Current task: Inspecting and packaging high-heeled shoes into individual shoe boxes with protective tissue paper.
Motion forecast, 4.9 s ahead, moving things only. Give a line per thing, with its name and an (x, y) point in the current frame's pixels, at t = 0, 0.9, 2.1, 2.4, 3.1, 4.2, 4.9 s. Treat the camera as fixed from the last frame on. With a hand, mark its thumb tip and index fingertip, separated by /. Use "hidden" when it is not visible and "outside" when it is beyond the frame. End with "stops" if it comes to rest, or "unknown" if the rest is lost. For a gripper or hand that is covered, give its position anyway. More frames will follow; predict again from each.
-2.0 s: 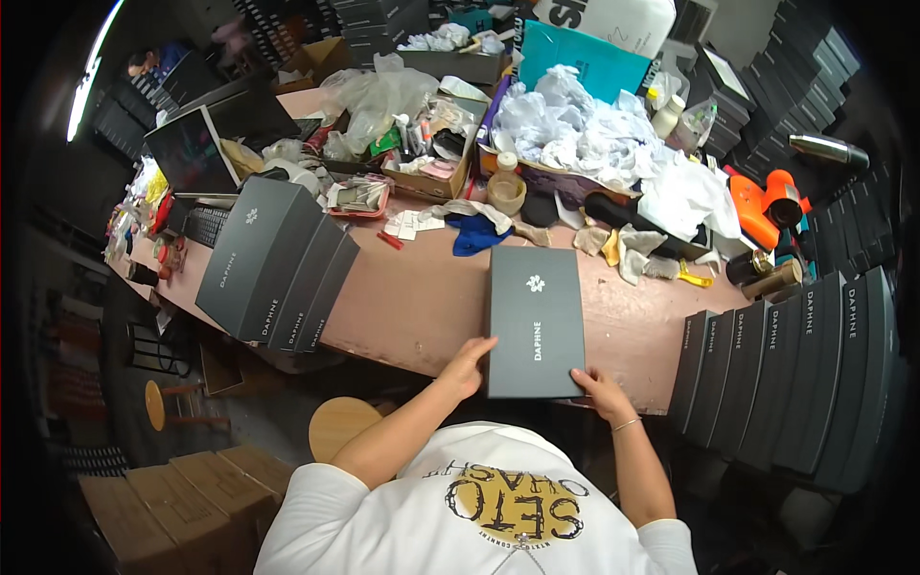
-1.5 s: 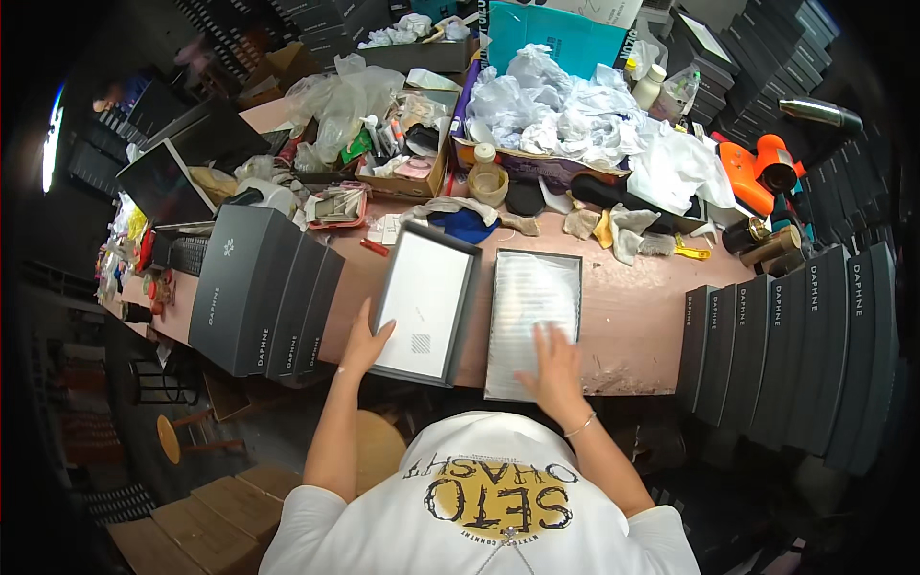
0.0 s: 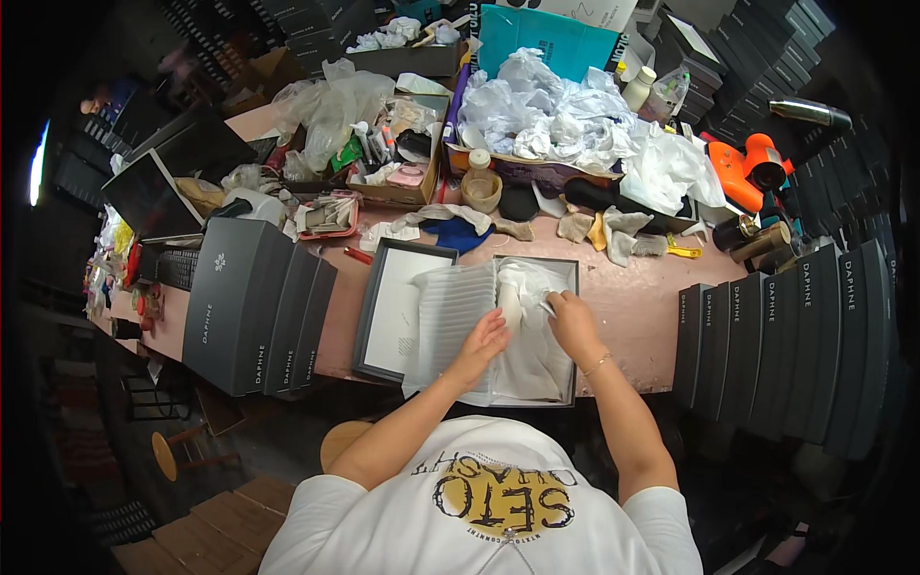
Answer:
cream high-heeled shoe: hidden hidden (545, 318) (539, 311) (525, 315) (592, 322) (505, 388)
cream high-heeled shoe: (523, 319) (635, 300) (635, 320) stops
white tissue shoe wrapper: hidden hidden (543, 330) (539, 319) (517, 310) (551, 306) (529, 322)
white tissue shoe wrapper: (532, 333) (637, 302) (635, 329) stops
ribbed white foam liner sheet: (453, 328) (485, 326) (641, 332) (553, 383) (539, 287) stops
left hand: (507, 333)/(501, 313) (503, 333)/(511, 337) (492, 331)/(479, 325) (484, 338)/(485, 311) (469, 332)/(469, 315) (467, 232)/(484, 238) (507, 323)/(544, 357)
right hand: (549, 314)/(546, 301) (629, 346)/(634, 335) (563, 336)/(592, 310) (576, 349)/(578, 320) (540, 301)/(541, 263) (599, 343)/(622, 318) (541, 350)/(550, 334)

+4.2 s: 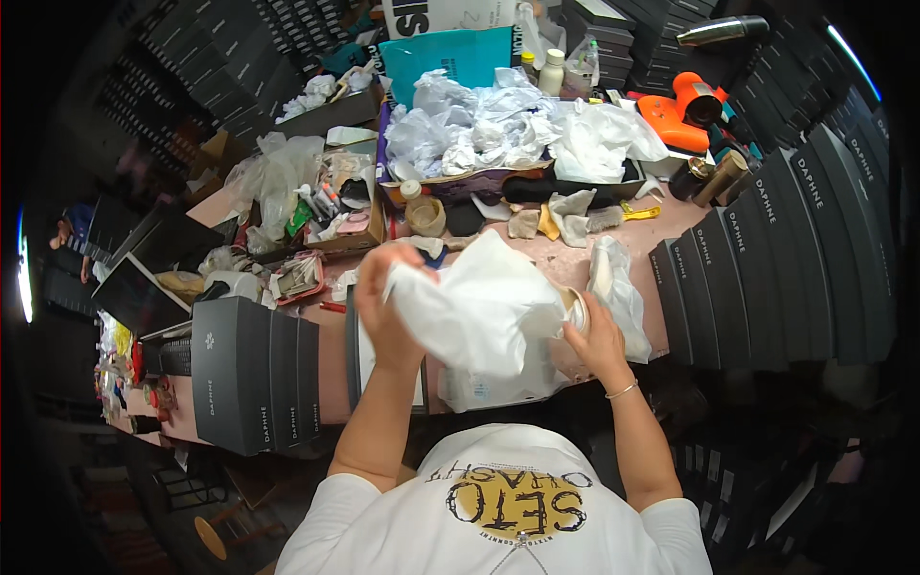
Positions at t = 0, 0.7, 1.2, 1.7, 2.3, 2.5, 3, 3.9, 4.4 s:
cream high-heeled shoe: (558, 309) (484, 394) (440, 381) (461, 390) (463, 383) (465, 389) (459, 380) stops
white tissue shoe wrapper: (477, 306) (490, 323) stops
white toe insert: hidden hidden (428, 361) (450, 364) (468, 292) stops
left hand: (383, 263)/(402, 263) (471, 333)/(515, 356) (397, 371)/(435, 365) (417, 377)/(448, 364) (411, 362)/(447, 353) (419, 328)/(435, 326) (416, 334)/(436, 325) (414, 350)/(438, 343) (448, 390)/(454, 373)
right hand: (569, 328)/(586, 297) (506, 350)/(510, 332) (482, 336)/(480, 329) (461, 380)/(461, 375) (420, 363)/(432, 364) (418, 386)/(434, 375) (414, 385)/(422, 357) (447, 435)/(427, 403) (463, 388)/(452, 380)

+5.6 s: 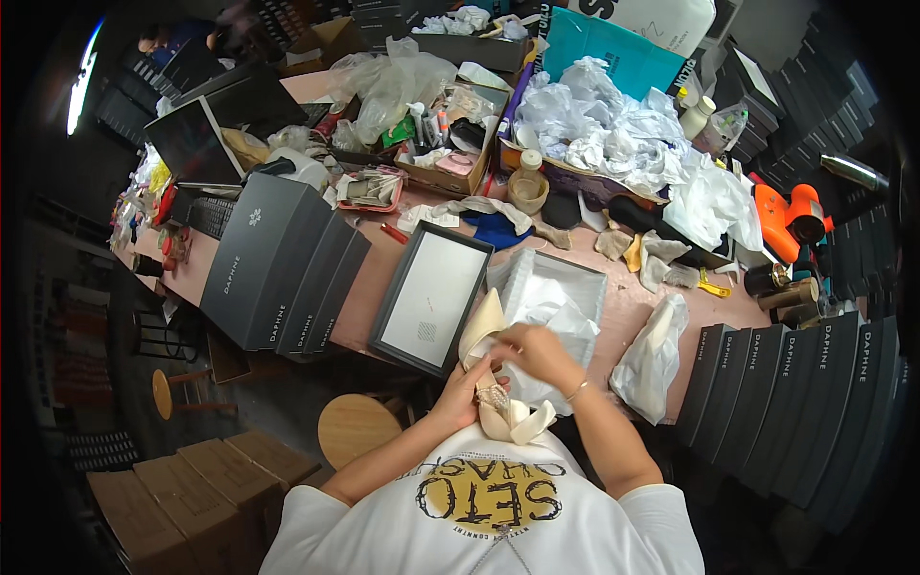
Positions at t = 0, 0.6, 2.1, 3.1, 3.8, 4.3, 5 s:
cream high-heeled shoe: (490, 367) (496, 367) (568, 312) stops
cream high-heeled shoe: (651, 356) (651, 356) (642, 351) (458, 349) (634, 322) (494, 388) (497, 371)
white tissue shoe wrapper: (650, 359) (650, 359) (652, 354) (466, 362) (547, 361) (578, 393) (578, 393)
crumpled white paper stuffing: hidden hidden hidden hidden (639, 359) (553, 365) (493, 346)
left hand: (481, 353)/(493, 351) (481, 346)/(500, 350) (557, 362)/(554, 328) (443, 291)/(467, 304) (527, 369)/(537, 353) (534, 341)/(548, 363) (461, 335)/(502, 340)
right hand: (501, 355)/(500, 342) (496, 341)/(495, 314) (634, 375)/(645, 372) (517, 366)/(525, 323) (644, 354)/(643, 340) (554, 376)/(553, 351) (495, 361)/(504, 345)

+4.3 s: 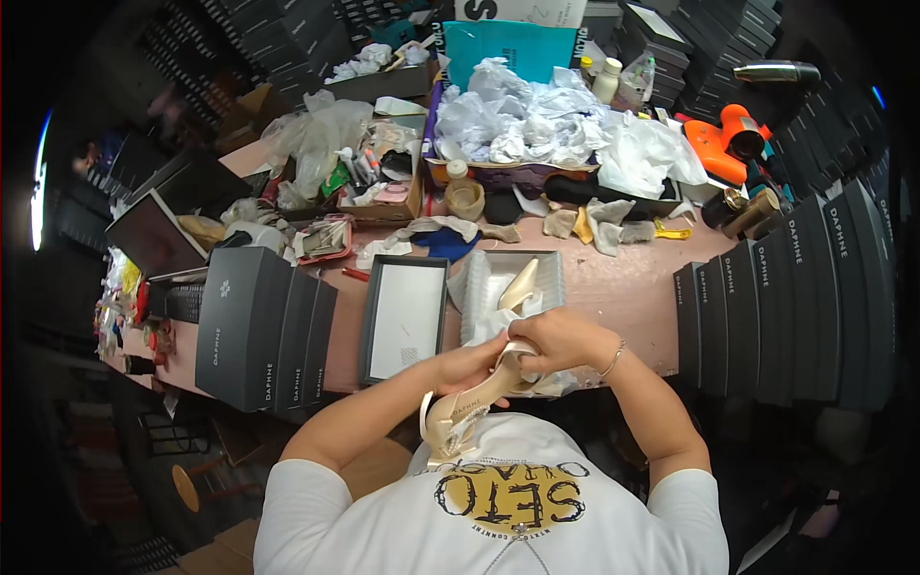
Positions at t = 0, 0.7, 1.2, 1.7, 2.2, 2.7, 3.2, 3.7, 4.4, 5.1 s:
cream high-heeled shoe: (482, 391) (478, 374) (485, 371) (488, 376) (488, 377) (472, 376) (480, 380) (477, 380) (474, 380) (467, 372)
white toe insert: hidden hidden hidden hidden hidden hidden (466, 353) (464, 354) (475, 365) (490, 283)
crumpled white paper stuffing: (520, 348) (462, 349) (469, 344) (472, 349) (474, 353) (491, 278) (491, 278) (491, 278) hidden hidden
left hand: (503, 334)/(526, 352) (437, 352)/(477, 345) (446, 347)/(479, 343) (448, 355)/(479, 351) (446, 355)/(474, 350) (436, 354)/(477, 346) (445, 353)/(475, 347) (440, 353)/(477, 348) (433, 360)/(471, 357) (434, 345)/(466, 341)
right hand: (530, 360)/(523, 338) (475, 365)/(478, 348) (478, 358)/(474, 332) (474, 358)/(472, 339) (478, 364)/(475, 340) (469, 350)/(465, 340) (485, 370)/(486, 365) (473, 357)/(474, 346) (496, 381)/(499, 375) (426, 336)/(445, 349)

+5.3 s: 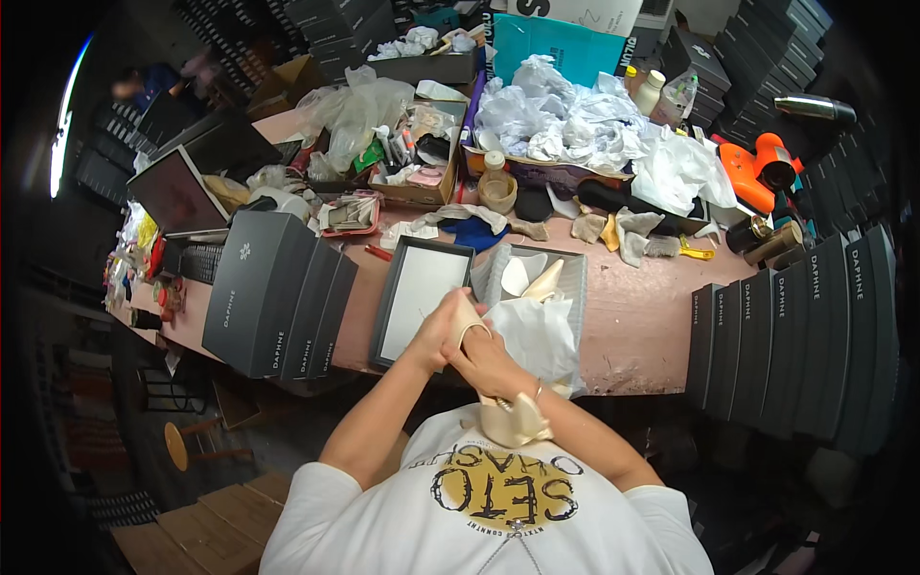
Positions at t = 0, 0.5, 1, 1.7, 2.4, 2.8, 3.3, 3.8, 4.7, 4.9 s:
cream high-heeled shoe: (489, 368) (487, 374) (495, 385) (496, 386) (465, 364) (486, 361) (493, 359) (483, 372) stops
white toe insert: (515, 276) (515, 276) (515, 276) (515, 276) (515, 276) (515, 279) (477, 345) (469, 348) (473, 338) (468, 338)
left hand: (450, 286)/(475, 294) (457, 294)/(468, 297) (473, 310)/(481, 311) (470, 301)/(477, 306) (433, 341)/(468, 337) (455, 336)/(489, 336) (453, 332)/(491, 330) (480, 356)/(495, 359) (465, 343)/(497, 355) (461, 343)/(495, 353)
right hand: (444, 347)/(456, 333) (456, 370)/(452, 360) (466, 372)/(461, 363) (463, 332)/(464, 342) (522, 274)/(516, 260) (520, 284)/(516, 282) (508, 358)/(503, 351) (531, 273)/(533, 267) (530, 271)/(532, 267) (525, 274)/(527, 256)

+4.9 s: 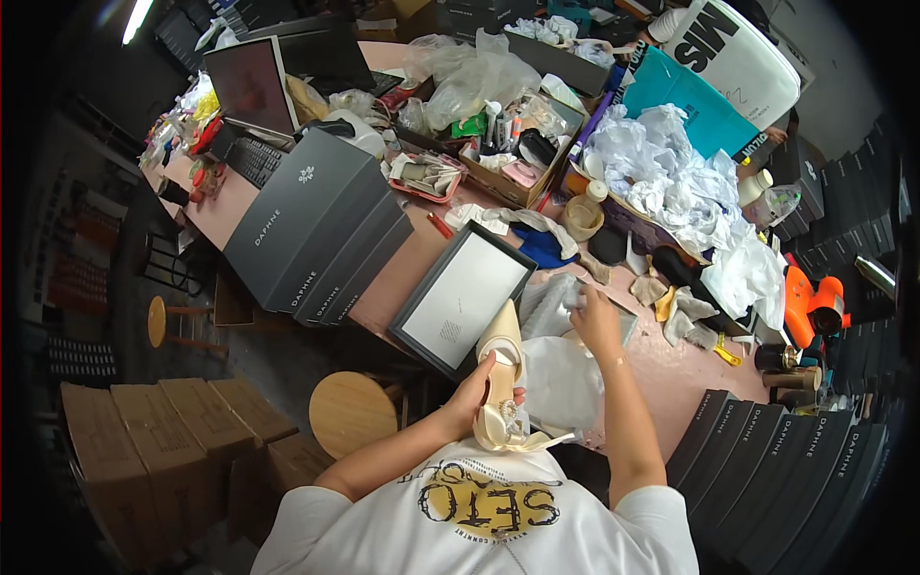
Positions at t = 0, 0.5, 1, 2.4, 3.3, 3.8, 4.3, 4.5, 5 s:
cream high-heeled shoe: (500, 381) (540, 390) (591, 425) (590, 455) (582, 453) (578, 459) (586, 463) stops
crumpled white paper stuffing: (578, 299) (547, 364) hidden hidden hidden hidden hidden hidden hidden
left hand: (490, 352)/(516, 372) (538, 362)/(552, 363) (595, 427)/(600, 394) (538, 405)/(550, 369) (564, 448)/(575, 421) (562, 436)/(569, 420) (565, 439)/(579, 426) (565, 435)/(577, 427) (565, 437)/(572, 434)
right hand: (575, 309)/(584, 292) (543, 385)/(555, 368) (608, 397)/(627, 377) (602, 420)/(622, 398) (592, 424)/(613, 396) (585, 432)/(621, 404) (601, 439)/(634, 418) (601, 445)/(637, 423) (604, 450)/(638, 425)

